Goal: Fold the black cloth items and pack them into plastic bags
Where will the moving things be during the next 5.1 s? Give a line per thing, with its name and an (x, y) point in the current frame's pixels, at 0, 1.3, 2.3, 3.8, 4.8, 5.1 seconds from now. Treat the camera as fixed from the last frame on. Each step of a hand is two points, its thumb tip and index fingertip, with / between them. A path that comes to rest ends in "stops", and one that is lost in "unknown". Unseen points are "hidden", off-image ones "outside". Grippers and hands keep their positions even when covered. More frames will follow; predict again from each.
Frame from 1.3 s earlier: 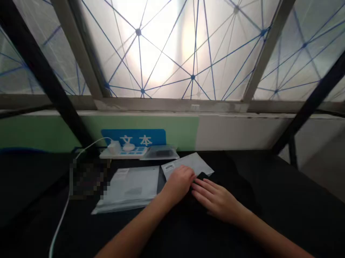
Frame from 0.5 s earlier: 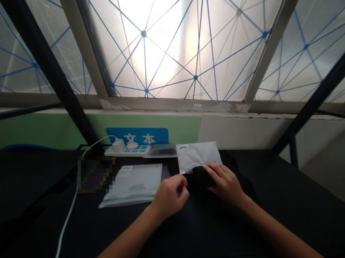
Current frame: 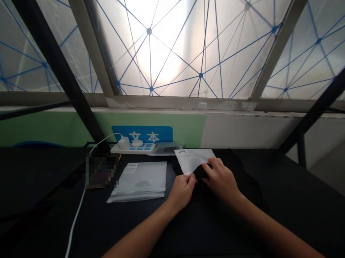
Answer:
frosted ROCKBROS plastic bag: (195, 159) (189, 165) (198, 167) (204, 178) (203, 188) (207, 181)
left hand: (195, 174)/(195, 187) (206, 183)/(205, 181) (179, 180)/(182, 182) (189, 156)/(188, 149) (206, 170)/(202, 157) (182, 159)/(185, 153)
right hand: (202, 173)/(202, 165) (216, 180)/(214, 182) (184, 186)/(184, 186) (221, 161)/(219, 162) (202, 180)/(200, 164) (208, 181)/(210, 170)

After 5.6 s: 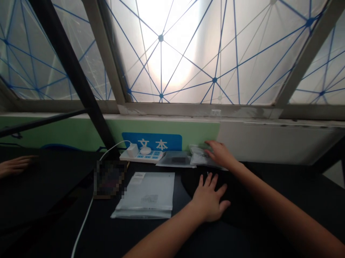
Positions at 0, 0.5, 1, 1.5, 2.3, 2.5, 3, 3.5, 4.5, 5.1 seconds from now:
frosted ROCKBROS plastic bag: (206, 157) (203, 160) (213, 163) stops
black cloth item: (218, 197) (218, 197) (218, 197) (230, 216) (238, 232) (240, 234) (243, 235) (236, 222) (200, 214) (214, 231)
left hand: (232, 202)/(228, 184) (255, 242)/(242, 209) (209, 188)/(207, 177) (196, 180)/(199, 179) outside/(219, 251) outside/(222, 251) (225, 250)/(234, 245) (208, 191)/(211, 192) (182, 209)/(178, 205) (177, 205)/(191, 191)
right hand: (206, 151)/(204, 144) (203, 167)/(201, 153) (222, 171)/(220, 167) (233, 180)/(232, 179) outside outside outside/(269, 245) (275, 202)/(268, 194) (206, 226)/(201, 205) (217, 245)/(211, 224)

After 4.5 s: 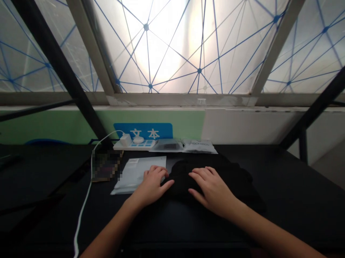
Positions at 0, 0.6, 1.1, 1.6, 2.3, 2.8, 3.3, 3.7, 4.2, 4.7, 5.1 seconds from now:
frosted plastic bag with label: (137, 173) (137, 173) (137, 173) (137, 173) (137, 173) (137, 173) (137, 173) (137, 173) (137, 173) (137, 173) (144, 176)
black cloth item: (186, 181) (193, 185) (216, 184) (218, 186) (219, 180) (221, 182) (219, 179) (198, 178) (173, 173) (168, 181) (178, 180)
left hand: (172, 181)/(169, 179) (165, 168)/(177, 163) (209, 180)/(203, 162) (216, 191)/(216, 186) (217, 176)/(212, 171) (217, 193)/(217, 176) (214, 180)/(216, 173) (194, 181)/(198, 177) (172, 181)/(166, 176) (167, 174)/(168, 175) (141, 182)/(143, 180)
right hand: (191, 189)/(187, 175) (197, 196)/(192, 183) (222, 177)/(227, 183) (221, 187)/(213, 171) (228, 182)/(226, 178) (223, 172)/(220, 169) (224, 181)/(216, 169) (204, 177)/(194, 168) (178, 178)/(184, 154) (178, 182)/(167, 178) (188, 182)/(178, 174)

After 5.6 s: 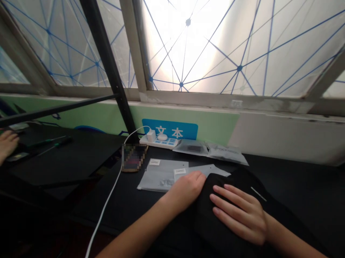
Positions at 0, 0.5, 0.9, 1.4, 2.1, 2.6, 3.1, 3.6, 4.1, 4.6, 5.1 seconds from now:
frosted plastic bag with label: (201, 174) (219, 173) (226, 163) (231, 164) (224, 158) (217, 158) (209, 167) (201, 162) (210, 168) (216, 171) (216, 172)
black cloth item: (217, 193) (241, 201) (247, 196) (242, 194) (233, 186) (226, 184) (222, 179) (213, 179) (224, 186) (225, 188) (219, 180)
left hand: (201, 181)/(202, 187) (229, 184)/(228, 188) (235, 184)/(236, 188) (216, 188)/(221, 183) (219, 180)/(222, 181) (218, 181)/(220, 180) (217, 185)/(218, 193) (197, 180)/(197, 171) (220, 196)/(221, 185) (225, 175)/(225, 173) (208, 183)/(211, 172)
right hand: (231, 220)/(216, 215) (252, 222)/(237, 214) (252, 200)/(237, 192) (254, 200)/(242, 182) (246, 186)/(233, 176) (225, 193)/(231, 185) (228, 179)/(226, 178) (221, 192)/(217, 175) (234, 190)/(231, 190) (243, 189)/(231, 189) (233, 184)/(229, 173)

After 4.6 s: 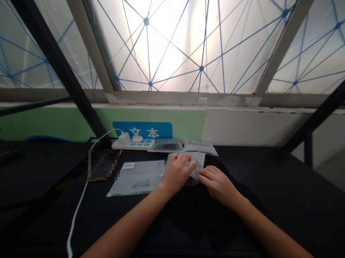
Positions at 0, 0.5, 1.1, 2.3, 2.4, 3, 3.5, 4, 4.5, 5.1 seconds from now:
frosted plastic bag with label: (189, 166) (188, 166) (183, 164) (186, 166) (192, 163) (185, 168) (207, 182) (203, 181) (209, 183) (208, 175)
black cloth item: (192, 181) (187, 174) hidden hidden hidden hidden hidden hidden hidden hidden
left hand: (193, 168)/(193, 167) (176, 178)/(180, 168) (166, 175)/(170, 173) (175, 171)/(179, 173) (176, 172)/(180, 173) (163, 156)/(165, 161) (202, 163)/(199, 150) (218, 180)/(211, 163) (207, 174)/(204, 165) (197, 155)/(197, 159)
right hand: (207, 178)/(198, 180) (198, 176)/(195, 166) (181, 179)/(184, 171) (186, 176)/(182, 167) (181, 179)/(177, 172) (212, 157)/(210, 159) (212, 172)/(208, 164) (202, 189)/(197, 166) (208, 184)/(204, 166) (218, 173)/(215, 162)

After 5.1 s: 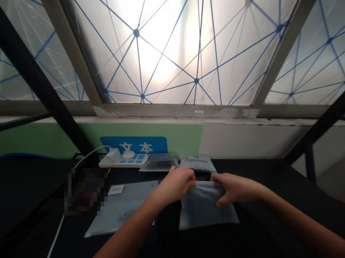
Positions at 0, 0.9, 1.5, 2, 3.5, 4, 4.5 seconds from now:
frosted plastic bag with label: (208, 204) (199, 156) stops
black cloth item: (208, 238) (208, 238) (207, 227) (216, 222) (210, 222) (208, 225) (205, 217)
left hand: (195, 180)/(195, 185) (192, 183)/(196, 180) (188, 204)/(189, 195) (191, 221)/(198, 219) (206, 239)/(203, 208) (182, 236)/(193, 225) (177, 250)/(198, 246)
right hand: (220, 202)/(215, 187) (214, 184)/(207, 174) (216, 198)/(214, 188) (245, 228)/(239, 225) (222, 216)/(218, 191) outside/(195, 244) outside/(201, 255)

